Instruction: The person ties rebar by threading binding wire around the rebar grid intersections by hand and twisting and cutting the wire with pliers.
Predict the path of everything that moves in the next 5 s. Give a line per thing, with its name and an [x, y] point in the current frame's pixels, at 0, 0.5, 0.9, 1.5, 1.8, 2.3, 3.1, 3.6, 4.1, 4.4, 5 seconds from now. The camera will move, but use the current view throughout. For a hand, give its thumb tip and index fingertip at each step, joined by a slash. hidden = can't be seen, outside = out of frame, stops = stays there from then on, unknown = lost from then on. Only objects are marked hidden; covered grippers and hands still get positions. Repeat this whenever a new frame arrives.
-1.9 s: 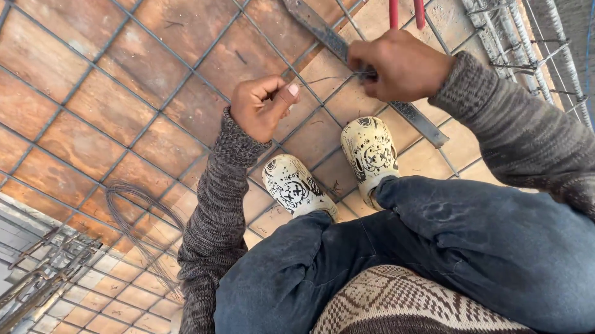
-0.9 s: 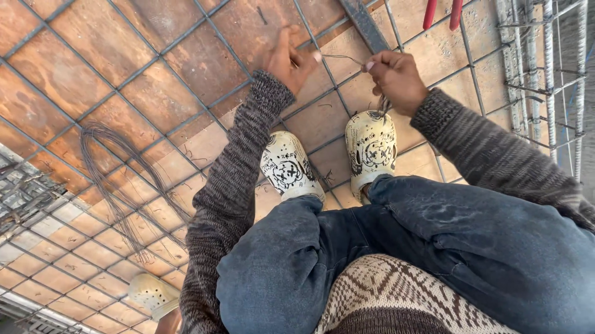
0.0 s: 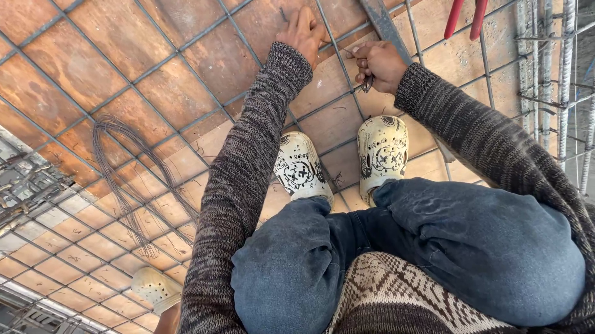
red-handled pliers: [467, 16] [467, 16] [467, 16] [467, 16] [467, 16] [467, 16] [467, 16] outside [433, 16] [373, 52] [348, 54]
small folded bundle of binding wire: [366, 82] [369, 79] [349, 89] [323, 64] [316, 59] [326, 26] [313, 63] [372, 65] [365, 76] stops
left hand: [315, 39]/[318, 35] [317, 44]/[322, 37] [328, 52]/[328, 33] [330, 49]/[330, 36] [324, 49]/[324, 37] [324, 39]/[317, 33] [304, 70]/[292, 59] [359, 63]/[362, 63] [345, 58]/[353, 55] [337, 65]/[347, 55] [343, 67]/[350, 56]
right hand: [355, 52]/[350, 54] [351, 50]/[344, 52] [341, 63]/[334, 60] [336, 40]/[339, 33] [336, 44]/[339, 48] [332, 45]/[343, 49] [331, 50]/[340, 45] [443, 6]/outside [479, 44]/[471, 29] [413, 73]/[421, 50] [381, 62]/[386, 33]

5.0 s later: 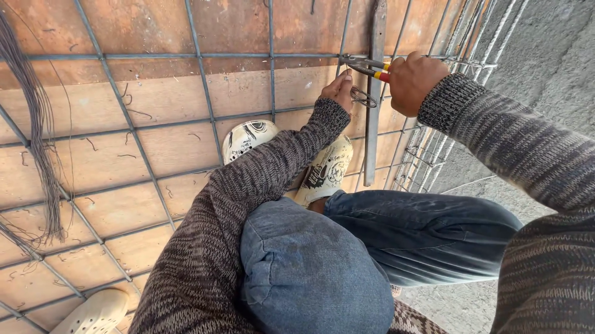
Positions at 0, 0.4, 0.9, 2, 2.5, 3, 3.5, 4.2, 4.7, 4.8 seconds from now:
red-handled pliers: [381, 71] [377, 97] [402, 64] [410, 67] [397, 98] [385, 91] [339, 111] [316, 49] stops
small folded bundle of binding wire: [363, 97] [363, 85] hidden hidden hidden [345, 95] [225, 15] [454, 100] [442, 100] [449, 105]
left hand: [350, 77]/[350, 71] [355, 92]/[374, 61] [391, 72]/[393, 48] [407, 83]/[406, 63] [402, 99]/[401, 89] [344, 67]/[350, 60] [242, 17]/[235, 33] [458, 58]/[449, 72] [448, 45]/[439, 59] [445, 38]/[439, 53]
right hand: [401, 92]/[411, 72] [372, 122]/[380, 122] [418, 64]/[435, 44] [418, 99]/[437, 85] [399, 124]/[408, 119] [406, 131]/[402, 121] [361, 140]/[352, 134] [446, 117]/[467, 106] [437, 116]/[450, 103] [459, 107]/[479, 86]

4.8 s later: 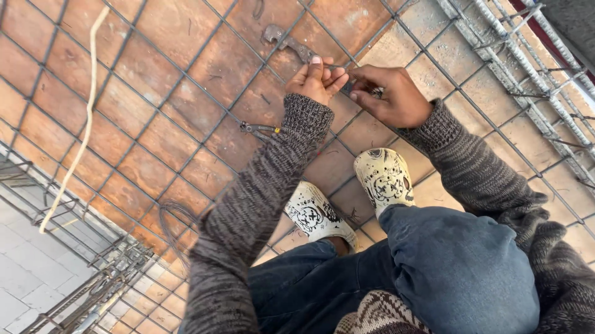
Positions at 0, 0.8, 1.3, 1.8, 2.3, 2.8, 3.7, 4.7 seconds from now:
small folded bundle of binding wire: [372, 91] [379, 76] [419, 104] [404, 96] [387, 83] [383, 88] [358, 67] [336, 72]
left hand: [316, 57]/[331, 62] [342, 60]/[353, 61] [373, 72]/[359, 76] [341, 59]/[326, 43] [339, 62]/[330, 51] [346, 66]/[334, 52] [352, 62]/[351, 54] [344, 56]/[346, 50]
right hand: [357, 99]/[351, 72] [378, 91]/[376, 75] [402, 69]/[398, 68] [407, 59]/[399, 58] [398, 47]/[392, 47] [389, 50]/[383, 51] [367, 67]/[360, 64] [366, 51]/[364, 50]

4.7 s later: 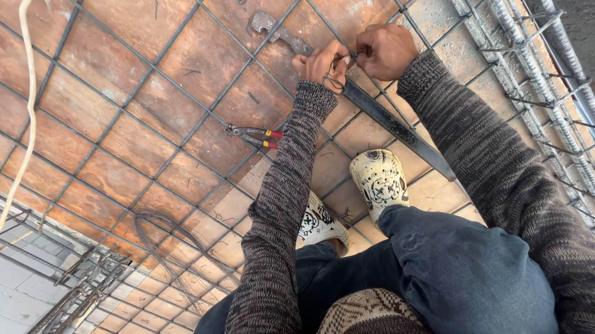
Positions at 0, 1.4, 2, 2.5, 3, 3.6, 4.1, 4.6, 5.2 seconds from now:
red-handled pliers: [264, 137] [264, 137] [272, 149] [320, 114] [408, 39] [396, 39] [380, 50] [396, 84] [379, 38]
small folded bundle of binding wire: [335, 82] hidden [348, 119] stops
left hand: [342, 62]/[345, 56] [286, 189]/[292, 176] [252, 145]/[246, 137] [215, 178]/[208, 168] [291, 212]/[287, 204] [294, 204]/[290, 197] stops
right hand: [366, 58]/[363, 56] [345, 71]/[351, 65] [286, 160]/[277, 133] [339, 133]/[331, 126] [428, 67]/[421, 32] [412, 56]/[409, 24] [390, 66]/[392, 41] [396, 113]/[409, 95] [399, 27]/outside

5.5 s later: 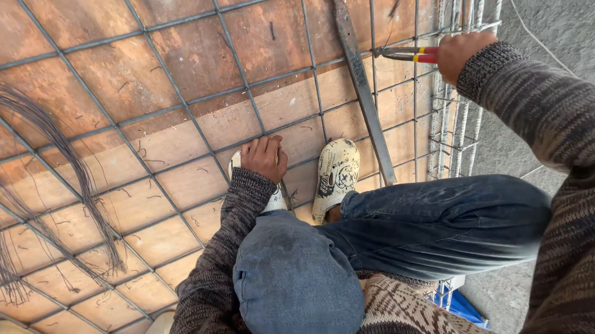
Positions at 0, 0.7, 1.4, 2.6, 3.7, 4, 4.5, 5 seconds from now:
red-handled pliers: [417, 55] [412, 44] [415, 43] [421, 71] [283, 83] [278, 14] [229, 6] outside
small folded bundle of binding wire: [394, 9] [394, 9] hidden [427, 10] [73, 69] [104, 78] outside outside
left hand: [279, 153]/[280, 141] [278, 153]/[278, 143] [279, 152]/[279, 143] [277, 146]/[275, 136] [129, 71]/[147, 61] [115, 101]/[118, 111] outside/[267, 25] outside
right hand: [441, 57]/[462, 49] [446, 47]/[462, 30] [442, 37]/[451, 18] [433, 96]/[434, 78] [323, 116]/[310, 101] [301, 54]/[300, 48] [340, 8]/outside [388, 13]/[378, 6]

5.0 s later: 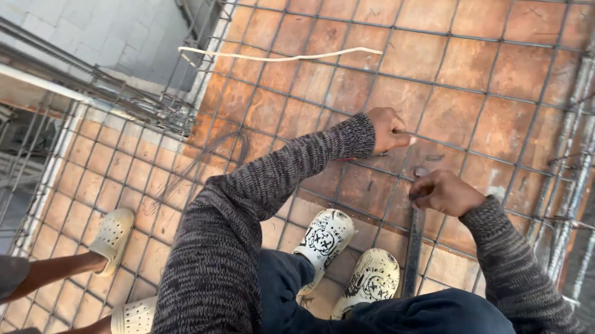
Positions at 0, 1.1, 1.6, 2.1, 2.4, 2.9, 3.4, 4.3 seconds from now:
red-handled pliers: [374, 154] [352, 153] stops
small folded bundle of binding wire: [414, 141] [482, 264] [484, 252] [496, 252] [487, 243] [469, 223] [464, 198] [491, 209]
left hand: [415, 141]/[387, 144] [495, 196]/[509, 185] [488, 200]/[499, 193] [494, 198]/[500, 195] [498, 205]/[500, 200] [500, 203]/[508, 202] [497, 197]/[512, 193] [487, 207]/[492, 204]
right hand: [423, 190]/[420, 184] [522, 255]/[518, 248] [518, 241]/[514, 235] [520, 230]/[514, 224] [517, 221]/[510, 214] [497, 214]/[499, 207] [506, 208]/[504, 207] [505, 217]/[509, 223]

